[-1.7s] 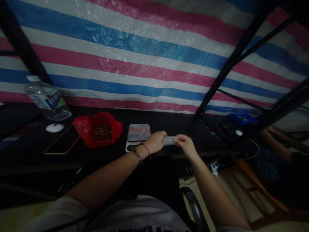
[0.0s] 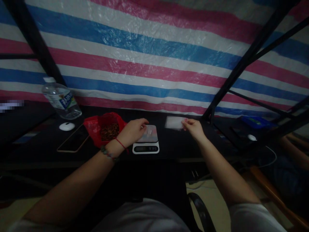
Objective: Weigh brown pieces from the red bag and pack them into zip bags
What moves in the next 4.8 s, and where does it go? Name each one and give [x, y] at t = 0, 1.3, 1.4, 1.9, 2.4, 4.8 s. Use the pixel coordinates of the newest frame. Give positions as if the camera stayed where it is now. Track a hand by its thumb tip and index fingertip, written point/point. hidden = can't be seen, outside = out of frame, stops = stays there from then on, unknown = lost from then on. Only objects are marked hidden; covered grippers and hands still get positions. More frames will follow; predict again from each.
stack of clear zip bags: [175, 123] [167, 126] stops
red plastic bag of brown pieces: [106, 129] [106, 130] [105, 129] [114, 130] stops
small bunch of brown pieces: hidden hidden hidden [105, 132] [104, 130] [149, 127]
left hand: [145, 128]/[149, 124] [95, 132]/[90, 122] [103, 134]/[102, 127] [103, 129]/[109, 130] [99, 128]/[106, 129] [101, 132]/[99, 126]
right hand: [182, 121]/[182, 124] [117, 133]/[118, 122] [111, 136]/[111, 129] [111, 134]/[109, 135] [107, 136]/[105, 131] [147, 129]/[148, 122]

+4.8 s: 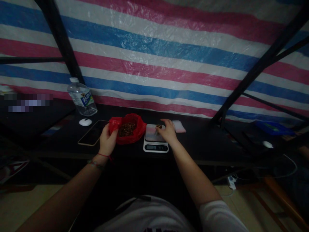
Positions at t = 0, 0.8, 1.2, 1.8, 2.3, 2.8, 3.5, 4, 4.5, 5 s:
handful of brown pieces: hidden hidden hidden hidden hidden [121, 123] [142, 125] [147, 131] [150, 132] [152, 133]
left hand: [116, 129]/[114, 123] [120, 131]/[120, 125] [122, 136]/[122, 129] [109, 128]/[111, 123] [112, 128]/[115, 126] [112, 128]/[115, 126] [128, 139]/[128, 129] [155, 139]/[145, 122] [154, 137]/[149, 124] [149, 134]/[152, 131]

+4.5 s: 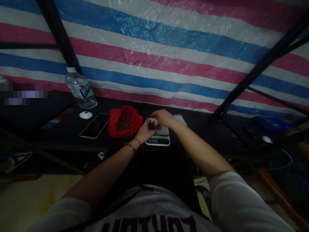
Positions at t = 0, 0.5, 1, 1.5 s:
left hand: [157, 130]/[151, 117] [151, 127]/[154, 124] [155, 130]/[158, 127] [156, 128]/[156, 128]
right hand: [156, 119]/[151, 119] [167, 124]/[165, 115] [176, 124]/[170, 117] [177, 124]/[172, 118]

